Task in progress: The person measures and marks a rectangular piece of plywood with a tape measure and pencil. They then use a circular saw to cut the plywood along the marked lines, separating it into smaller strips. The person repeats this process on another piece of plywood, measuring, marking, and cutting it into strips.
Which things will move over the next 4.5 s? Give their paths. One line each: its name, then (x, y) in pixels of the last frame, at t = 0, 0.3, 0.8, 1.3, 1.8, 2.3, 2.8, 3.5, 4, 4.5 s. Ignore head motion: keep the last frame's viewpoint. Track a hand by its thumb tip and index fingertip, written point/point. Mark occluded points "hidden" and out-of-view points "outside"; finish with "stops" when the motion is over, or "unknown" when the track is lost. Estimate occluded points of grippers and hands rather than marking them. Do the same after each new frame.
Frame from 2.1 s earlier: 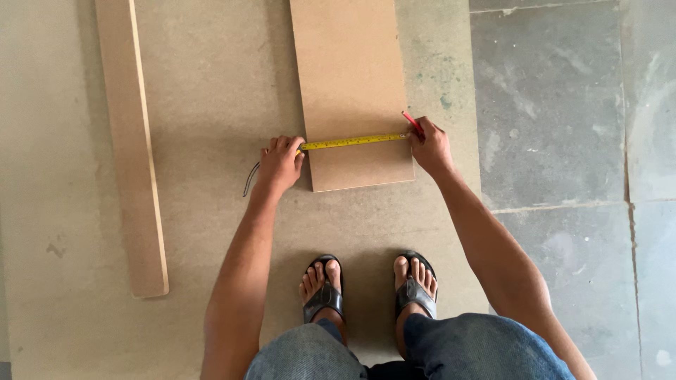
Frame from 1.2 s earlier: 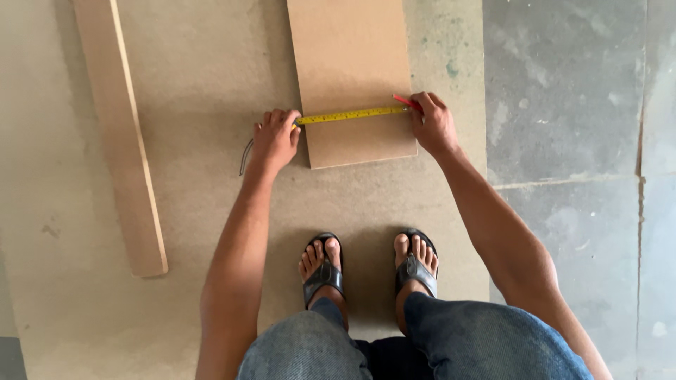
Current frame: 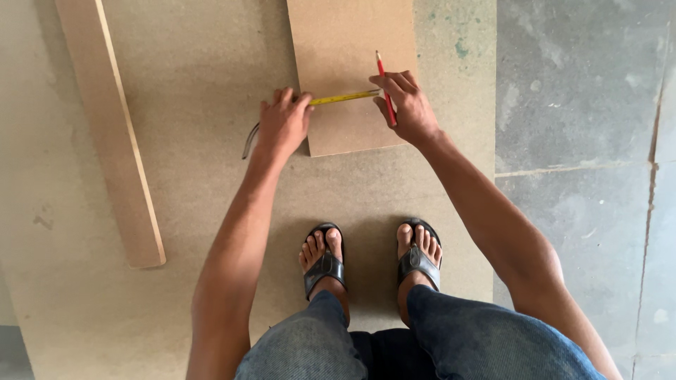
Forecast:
yellow and black tape measure: (301, 103) (304, 99) (294, 102) (289, 101) (249, 117) (255, 125) stops
red pencil: (386, 90) (418, 89) (436, 86) (437, 84) (433, 98) (441, 96) (431, 44) (437, 88) (447, 35) outside
wide rectangular plywood board: (354, 65) (354, 65) (354, 65) (354, 65) (354, 65) (350, 37) outside (359, 26) (359, 22) outside
left hand: (310, 107)/(306, 97) (308, 100)/(305, 88) (291, 111)/(289, 100) (295, 109)/(291, 92) (272, 116)/(260, 93) (331, 122)/(302, 102) (367, 95)/(354, 79) (364, 111)/(350, 95) (361, 110)/(349, 89) (355, 76)/(343, 48)
right hand: (378, 101)/(375, 83) (412, 83)/(405, 82) (428, 83)/(425, 77) (429, 75)/(428, 69) (418, 106)/(427, 80) (413, 92)/(428, 88) (363, 77)/(397, 14) (384, 119)/(412, 62) (390, 67)/(411, 8) outside

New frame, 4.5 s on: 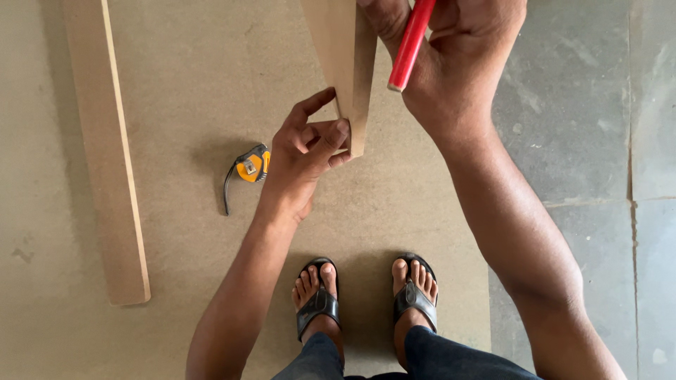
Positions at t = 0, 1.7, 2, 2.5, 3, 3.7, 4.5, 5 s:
yellow and black tape measure: (252, 165) (252, 165) (252, 165) (252, 165) (252, 165) (217, 214) (396, 150) (375, 142)
red pencil: (418, 21) (545, 4) (440, 204) (465, 130) (459, 133) (433, 187) (477, 159) (450, 170)
wide rectangular plywood board: (342, 42) (394, 104) (374, 119) (402, 97) (399, 115) (388, 143) stops
right hand: (383, 7)/(399, 8) (532, 22)/outside (418, 206)/(436, 181) (437, 131)/(463, 118) (436, 136)/(457, 122) (426, 187)/(424, 180) (460, 161)/(459, 156) (439, 170)/(439, 164)

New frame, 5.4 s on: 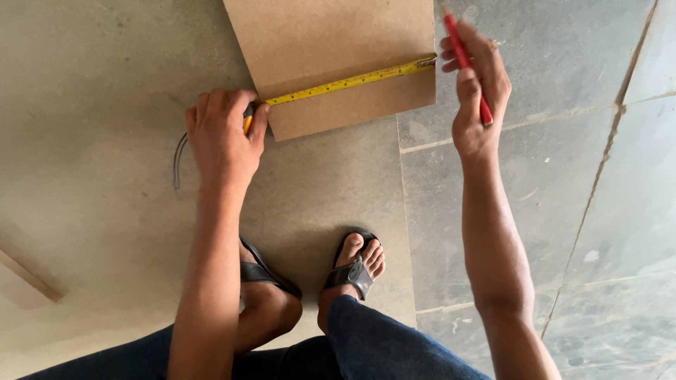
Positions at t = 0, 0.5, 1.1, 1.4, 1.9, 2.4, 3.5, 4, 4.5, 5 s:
yellow and black tape measure: (248, 118) (248, 119) (249, 125) (249, 124) (249, 124) (247, 124) (202, 114) (126, 183) (175, 50) (195, 58)
red pencil: (466, 65) (461, 92) (460, 84) (460, 85) (459, 84) (457, 83) (528, 77) (547, 74) (570, 14) (532, 13)
left hand: (265, 105)/(251, 100) (265, 109)/(252, 101) (263, 109)/(251, 101) (263, 109)/(251, 100) (263, 110)/(251, 101) (263, 108)/(251, 102) (254, 75)/(242, 74) (199, 87)/(189, 87) (210, 10)/(195, 13) (234, 39)/(217, 36)
right hand: (461, 67)/(448, 45) (430, 94)/(419, 85) (426, 87)/(415, 80) (427, 87)/(415, 79) (427, 88)/(415, 79) (426, 89)/(413, 82) (491, 75)/(483, 69) (499, 83)/(489, 63) (525, 18)/(511, 4) (491, 3)/outside

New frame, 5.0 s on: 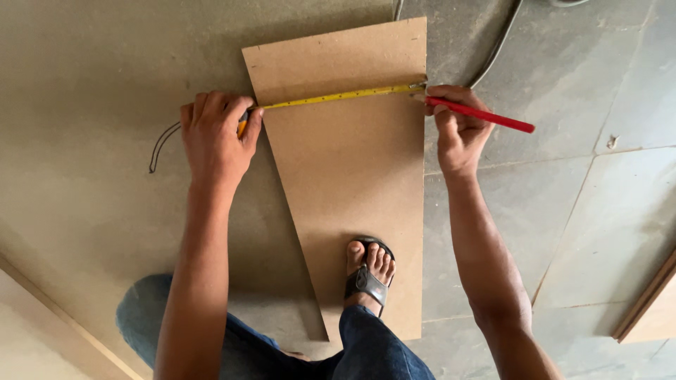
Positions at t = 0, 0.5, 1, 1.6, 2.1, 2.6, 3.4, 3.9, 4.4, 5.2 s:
yellow and black tape measure: (243, 121) (245, 123) (246, 120) (246, 120) (245, 120) (246, 119) (162, 173) outside stops
red pencil: (473, 113) (465, 107) (467, 120) (467, 123) (464, 122) (463, 123) (163, 138) outside outside hidden
green circular saw with wooden base plate: hidden hidden hidden hidden hidden hidden hidden outside outside (596, 220)
left hand: (261, 109)/(249, 106) (261, 110)/(253, 106) (262, 109)/(253, 105) (264, 111)/(254, 108) (262, 111)/(251, 107) (263, 111)/(252, 107) (170, 154)/(121, 150) (341, 40)/outside outside (329, 148)/(306, 118)
right hand: (444, 106)/(435, 94) (422, 100)/(417, 93) (423, 99)/(417, 91) (423, 100)/(415, 92) (422, 103)/(413, 94) (425, 103)/(417, 99) (215, 149)/(229, 120) unknown

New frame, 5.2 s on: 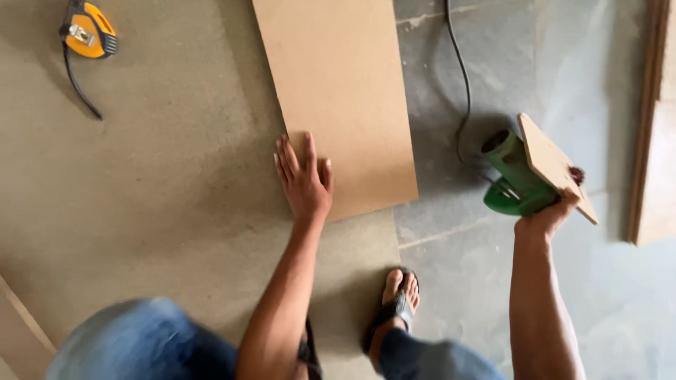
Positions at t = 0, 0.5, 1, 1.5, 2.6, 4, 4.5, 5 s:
wide rectangular plywood board: (338, 90) (326, 98) outside outside (344, 8) stops
long narrow plywood strip: (16, 332) (16, 332) (16, 332) (16, 332) (128, 158) (162, 345) (197, 117) (299, 62)
green circular saw with wooden base plate: (537, 172) (547, 160) stops
left hand: (326, 161)/(307, 136) (298, 116)/(270, 91) (308, 126)/(290, 101) (276, 116)/(266, 83) (190, 212)/(230, 183) outside/(251, 256) (214, 142)/(240, 125) (307, 120)/(303, 122)
right hand: (571, 190)/(566, 171) (473, 196)/(481, 179) (401, 81)/(395, 68) (407, 65)/(426, 44) (323, 197)/(312, 181) outside (357, 265)/(359, 239) (339, 232)/(358, 222)

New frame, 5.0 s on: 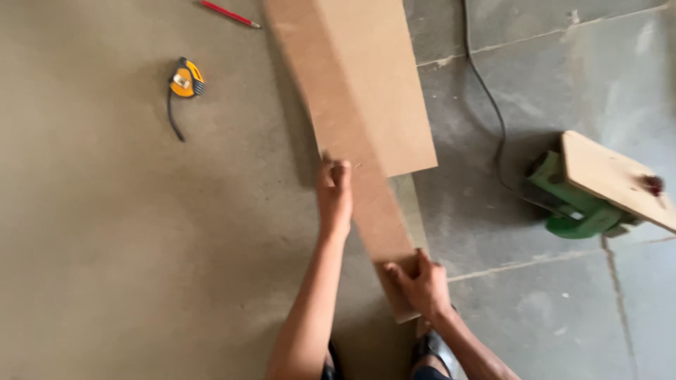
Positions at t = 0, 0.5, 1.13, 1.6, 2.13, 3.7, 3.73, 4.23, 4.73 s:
long narrow plywood strip: (336, 116) (361, 102) (367, 99) (365, 100) (368, 122) (351, 116) (351, 109) (327, 39) (336, 57)
left hand: (346, 161)/(345, 166) (349, 140)/(339, 121) (352, 141)/(344, 122) (351, 142)/(343, 124) (347, 142)/(339, 127) (348, 91)/(340, 73) (349, 91)/(340, 72) (363, 74)/(351, 54) (335, 11)/outside
right hand: (390, 265)/(409, 257) (392, 236)/(414, 222) (402, 210)/(410, 196) (401, 207)/(409, 196) (404, 204)/(405, 192) (430, 175)/(418, 149) (431, 173)/(419, 148) (445, 164)/(432, 141) (441, 170)/(431, 142)

